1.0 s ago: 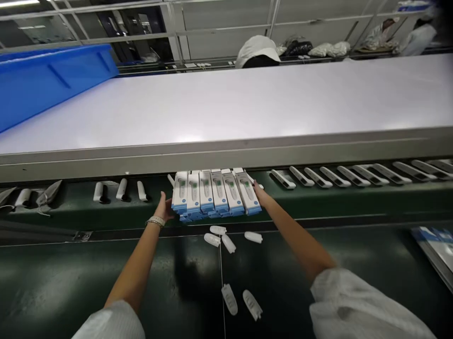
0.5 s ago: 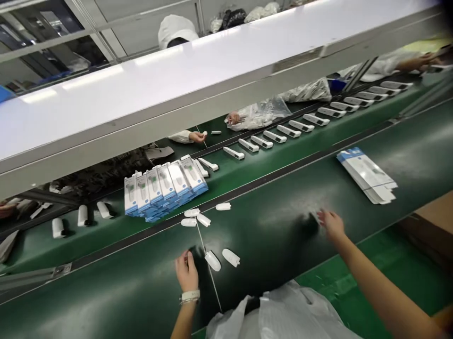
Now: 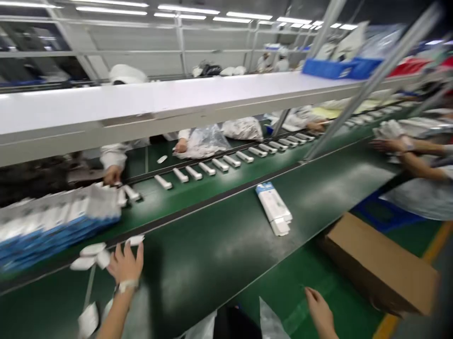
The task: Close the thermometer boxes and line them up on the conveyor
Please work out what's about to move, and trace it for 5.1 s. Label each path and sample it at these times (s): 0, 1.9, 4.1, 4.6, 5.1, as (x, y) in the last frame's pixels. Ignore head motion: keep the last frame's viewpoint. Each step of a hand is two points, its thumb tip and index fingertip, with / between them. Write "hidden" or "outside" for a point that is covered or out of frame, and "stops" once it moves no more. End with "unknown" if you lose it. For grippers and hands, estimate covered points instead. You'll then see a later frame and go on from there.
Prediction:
white and blue thermometer box: (274, 206) (328, 163) hidden hidden (363, 156)
left hand: (144, 245)/(132, 241) (358, 161)/(343, 166) unknown

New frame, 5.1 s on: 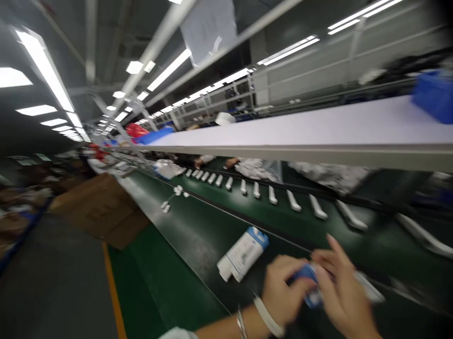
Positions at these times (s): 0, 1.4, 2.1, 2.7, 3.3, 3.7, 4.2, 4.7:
white and blue thermometer box: (311, 284) (312, 279) (292, 273) stops
white and blue thermometer box: (243, 253) (243, 253) (248, 247) (307, 282) (333, 285) (310, 283) (318, 280) (329, 291)
left hand: (317, 283)/(313, 266) (294, 287)/(288, 274) (251, 259)/(241, 238) unknown
right hand: (316, 266)/(328, 235) (348, 284)/(350, 263) (352, 300)/(364, 289) (299, 276)/(298, 271) (336, 275)/(325, 268) (314, 276)/(310, 266) (309, 274)/(308, 266) (331, 279)/(342, 265)

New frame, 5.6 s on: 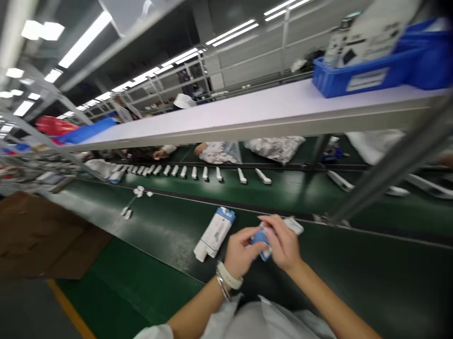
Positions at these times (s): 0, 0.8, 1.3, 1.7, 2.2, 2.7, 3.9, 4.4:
white and blue thermometer box: (215, 233) (215, 233) (215, 233) (216, 231) (221, 224) (258, 236) (280, 245) (281, 240)
left hand: (269, 246)/(266, 231) (280, 263)/(269, 225) (244, 245)/(242, 244) (234, 238)/(221, 225) (235, 238)/(221, 216) (262, 252)/(253, 230) (274, 244)/(276, 230) (276, 241)/(277, 227)
right hand: (269, 233)/(260, 221) (274, 227)/(262, 222) (266, 246)/(272, 241) (274, 247)/(284, 242) (271, 245)/(278, 230) unknown

